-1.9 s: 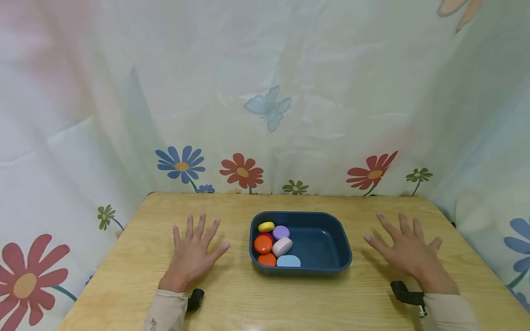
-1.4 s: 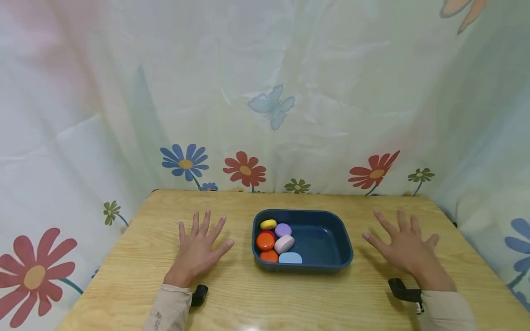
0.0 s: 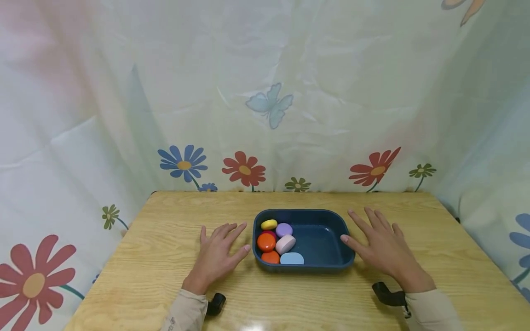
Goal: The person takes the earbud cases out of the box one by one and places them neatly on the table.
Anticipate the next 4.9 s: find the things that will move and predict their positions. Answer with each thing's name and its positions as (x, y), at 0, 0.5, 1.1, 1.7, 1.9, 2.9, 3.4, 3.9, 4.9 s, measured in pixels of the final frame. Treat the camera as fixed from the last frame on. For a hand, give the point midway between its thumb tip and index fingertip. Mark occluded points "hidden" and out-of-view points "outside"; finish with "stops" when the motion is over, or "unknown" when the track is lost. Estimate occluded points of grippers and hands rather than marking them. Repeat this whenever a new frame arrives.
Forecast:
pink earbud case: (286, 244) (286, 244) (286, 244) (286, 244) (286, 244) (286, 244) (285, 243) (285, 243) (297, 225)
left hand: (259, 235) (264, 238) (269, 237) (275, 233) stops
right hand: (356, 224) (350, 226) (341, 227) (322, 220) (318, 219) (300, 234) (295, 240) (296, 242) (308, 223)

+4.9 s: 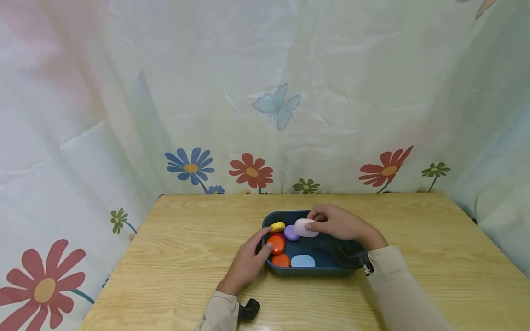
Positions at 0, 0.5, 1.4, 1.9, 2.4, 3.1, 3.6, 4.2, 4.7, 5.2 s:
pink earbud case: (306, 227) (308, 221) (327, 225) (346, 215) (357, 220) (365, 213) (376, 209) (378, 222) (378, 229) (376, 231)
right hand: (318, 225) (318, 221) (335, 225) (354, 211) (368, 214) (374, 212) (391, 206) (392, 219) (389, 228) (386, 230)

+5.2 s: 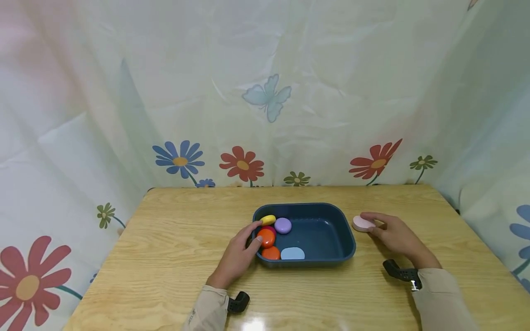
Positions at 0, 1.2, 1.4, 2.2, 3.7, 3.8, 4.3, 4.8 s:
right hand: (375, 222) (374, 219) (378, 217) (373, 206) (311, 225) (309, 229) (302, 247) (302, 252)

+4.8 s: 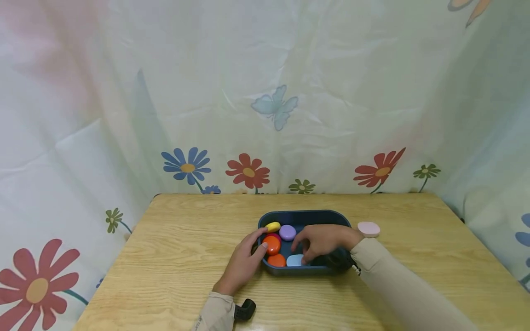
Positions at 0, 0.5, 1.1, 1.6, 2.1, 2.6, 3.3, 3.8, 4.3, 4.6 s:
light blue earbud case: (297, 261) (297, 261) (296, 262) (297, 261) (297, 257) (297, 248) (301, 227) (304, 219) stops
right hand: (308, 258) (308, 261) (308, 261) (307, 260) (308, 257) (303, 244) (308, 221) (315, 213) (317, 215) (319, 217)

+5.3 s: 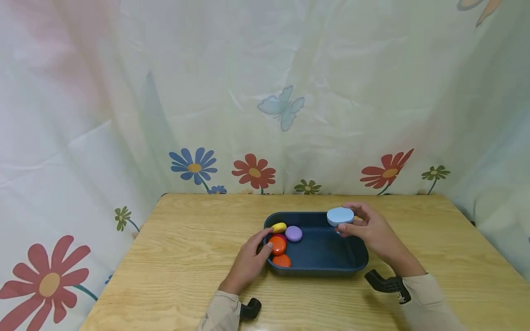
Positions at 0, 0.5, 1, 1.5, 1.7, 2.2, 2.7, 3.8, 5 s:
light blue earbud case: (340, 216) (357, 216) (373, 211) (386, 211) (393, 214) (403, 219) (406, 225) (398, 228) (398, 231)
right hand: (352, 215) (366, 216) (384, 212) (399, 208) (405, 210) (417, 216) (418, 221) (413, 224) (410, 213)

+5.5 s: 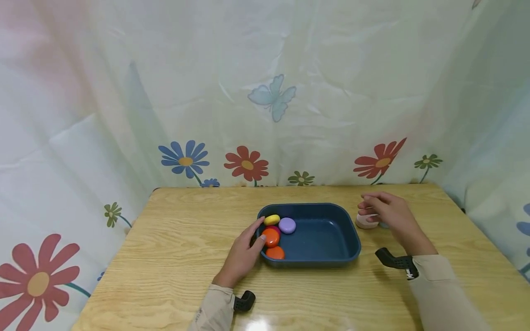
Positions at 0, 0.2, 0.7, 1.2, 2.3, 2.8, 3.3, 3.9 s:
right hand: (375, 196) (362, 194) (334, 196) (308, 204) (287, 217) (282, 224) stops

